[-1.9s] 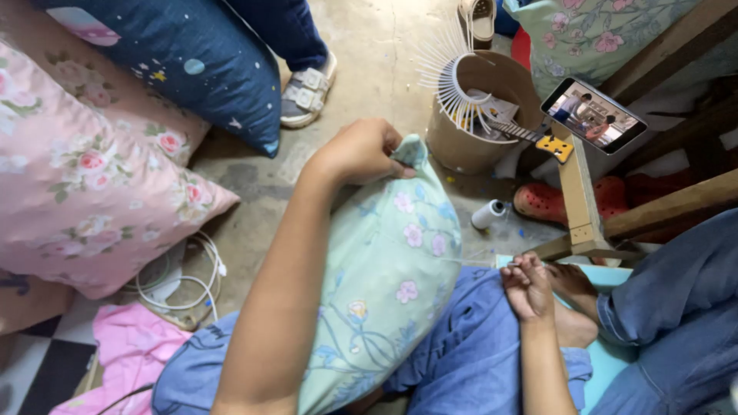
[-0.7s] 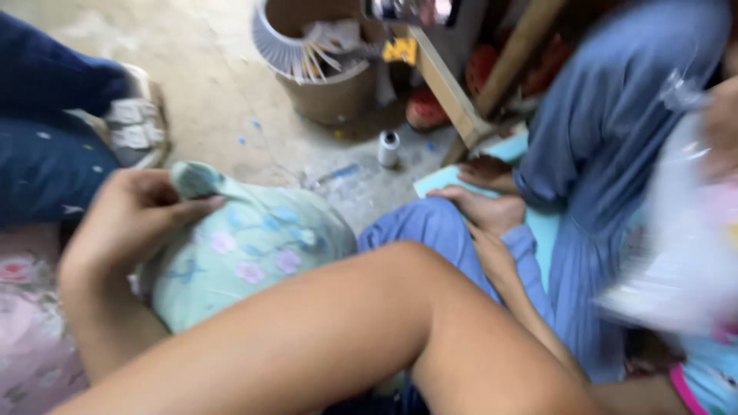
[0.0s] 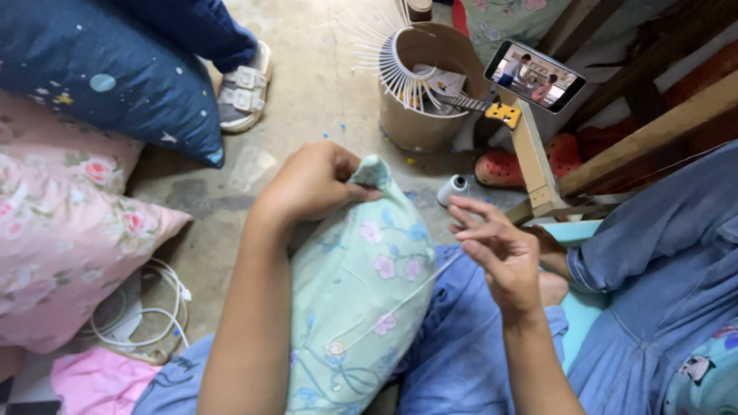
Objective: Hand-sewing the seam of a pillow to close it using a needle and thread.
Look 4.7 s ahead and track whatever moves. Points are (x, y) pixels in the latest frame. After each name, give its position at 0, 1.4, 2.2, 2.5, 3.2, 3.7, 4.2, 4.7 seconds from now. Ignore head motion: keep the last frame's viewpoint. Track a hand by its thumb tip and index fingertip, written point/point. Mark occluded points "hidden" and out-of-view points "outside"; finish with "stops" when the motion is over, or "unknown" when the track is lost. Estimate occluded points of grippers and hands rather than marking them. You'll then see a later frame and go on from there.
needle with white thread: (458, 254) (430, 268) (437, 255) (424, 247) (413, 253) (414, 254) (417, 245) (406, 254)
left hand: (374, 201)/(371, 185) (392, 199)/(372, 189) (411, 203)/(376, 188) (411, 202)/(382, 190) (406, 203)/(376, 190) (410, 204)/(376, 189) (416, 204)/(380, 188) (419, 206)/(391, 193)
right hand: (463, 243)/(458, 237) (437, 270)/(439, 268) (433, 259)/(434, 248) (423, 248)/(422, 240) (410, 253)/(411, 246) (413, 256)/(415, 246) (409, 251)/(419, 242) (394, 256)/(403, 250)

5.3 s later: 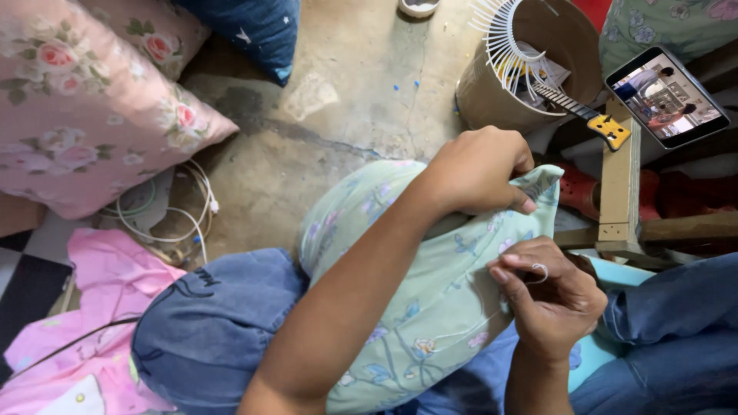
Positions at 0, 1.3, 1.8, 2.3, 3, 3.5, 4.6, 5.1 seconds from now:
mint green floral pillow: (427, 282) (430, 351) (456, 357) (453, 325) (448, 312) (445, 308) (477, 325) (497, 332)
needle with white thread: (510, 267) (511, 327) (537, 316) (532, 309) (526, 308) (516, 309) (521, 340) hidden
left hand: (529, 212)/(496, 177) outside/(431, 377) (503, 378)/(485, 354) (500, 357)/(461, 328) (494, 346)/(460, 314) (492, 344)/(457, 320) (505, 339)/(471, 303) (543, 319)/(533, 282)
right hand: (494, 265)/(509, 259) (497, 329)/(528, 312) (524, 319)/(556, 306) (526, 310)/(558, 298) (528, 307)/(549, 291) (523, 298)/(541, 283) (520, 354)/(520, 353) unknown

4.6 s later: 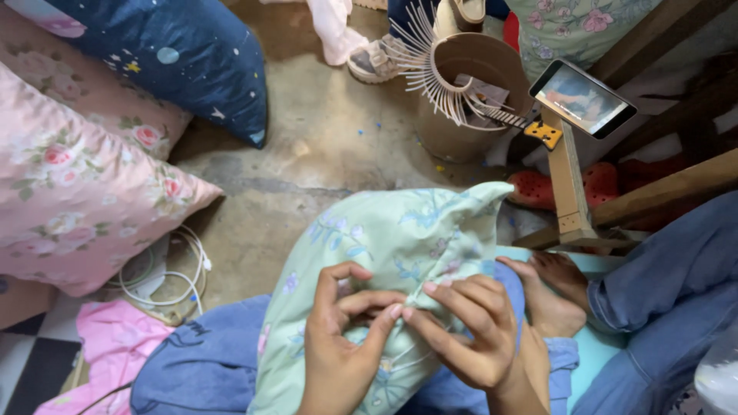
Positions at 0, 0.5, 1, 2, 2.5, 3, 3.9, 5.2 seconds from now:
mint green floral pillow: (375, 297) (376, 294) (366, 302) (350, 288) (339, 279) (335, 274) stops
needle with white thread: (409, 303) hidden hidden (470, 248) (444, 274) (431, 278) (424, 277) (405, 284)
left hand: (401, 306)/(370, 281) (406, 277)/(401, 251) (399, 286)/(394, 260) (379, 302)/(376, 285) (365, 292)/(366, 289) (359, 287)/(358, 291) (361, 292)/(362, 295) (362, 293)/(361, 298)

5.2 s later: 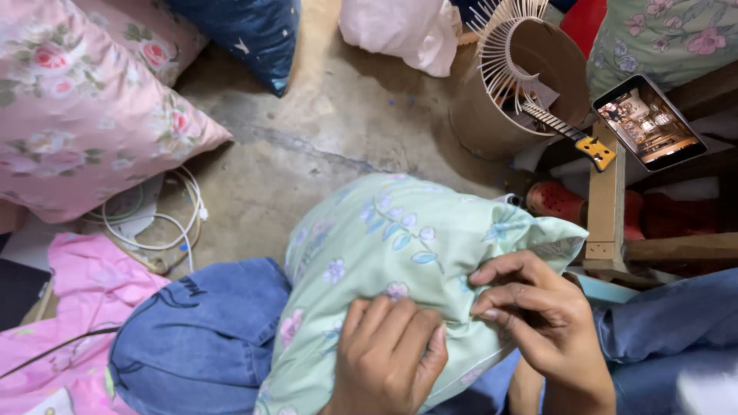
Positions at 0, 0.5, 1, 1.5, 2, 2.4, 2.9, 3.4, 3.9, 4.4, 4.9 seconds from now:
mint green floral pillow: (398, 288) (403, 292) (435, 304) (491, 357) (462, 367) (431, 332) (449, 326) (444, 323) (446, 322) (447, 331) (448, 323)
needle with white thread: (482, 315) (468, 321) (465, 359) hidden hidden hidden (675, 248) (683, 255) (672, 282) (668, 270) (673, 253)
left hand: (445, 324)/(435, 325) (459, 332)/(453, 327) (470, 400)/(454, 375) outside/(508, 314) (489, 400)/(497, 311) (478, 365)/(444, 367) (485, 387)/(466, 383) (457, 374)/(474, 367) (457, 374)/(453, 381) outside outside
right hand: (483, 306)/(474, 309) (471, 316)/(463, 313) (486, 371)/(465, 355) unknown

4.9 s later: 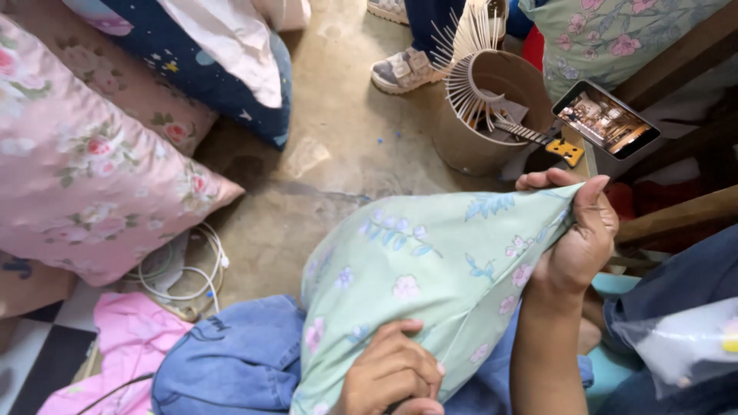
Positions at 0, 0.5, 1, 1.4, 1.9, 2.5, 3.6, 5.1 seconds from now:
mint green floral pillow: (415, 290) (425, 281) (430, 272) (423, 265) (414, 273) (396, 287) (396, 281) (401, 284)
needle with white thread: (589, 207) (521, 291) (457, 370) (543, 300) (649, 298) (477, 291) (466, 289) (464, 294)
left hand: (444, 407)/(420, 404) (445, 375)/(432, 369) (386, 326)/(384, 332) (375, 311)/(374, 318) (433, 312)/(425, 306) (424, 338)/(417, 341) (416, 331)/(412, 341) (436, 322)/(437, 315)
right hand: (600, 180)/(553, 180) (593, 293)/(589, 284) (472, 375)/(459, 384) (555, 305)/(551, 306) (734, 343)/(705, 318) (495, 281)/(479, 290) (483, 286)/(471, 287) (480, 278)/(471, 285)

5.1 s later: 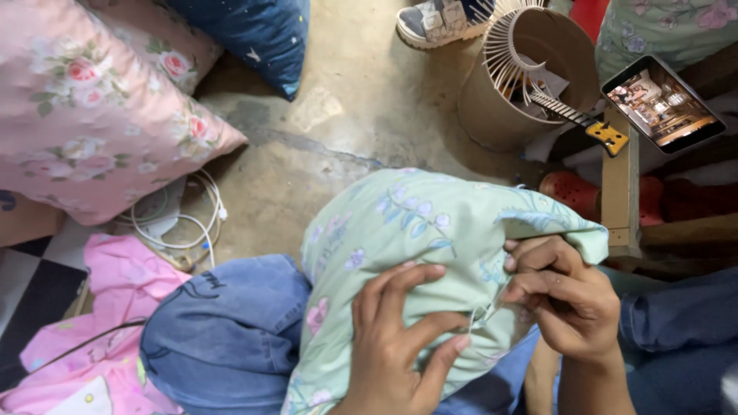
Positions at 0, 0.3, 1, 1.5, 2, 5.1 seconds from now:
mint green floral pillow: (424, 282) (429, 284) (436, 288) (436, 296) (434, 295) (466, 313)
needle with white thread: (496, 302) (495, 305) (482, 333) (547, 309) (508, 300) hidden
left hand: (465, 338)/(465, 327) (461, 329)/(463, 329) (469, 332)/(473, 332) (462, 340)/(466, 339) (459, 341)/(464, 337) (598, 165)/(591, 161)
right hand: (518, 288)/(505, 293) (518, 294)/(505, 298) (467, 364)/(495, 342) (542, 306)/(554, 314) (520, 316)/(515, 297) (602, 295)/(579, 281)

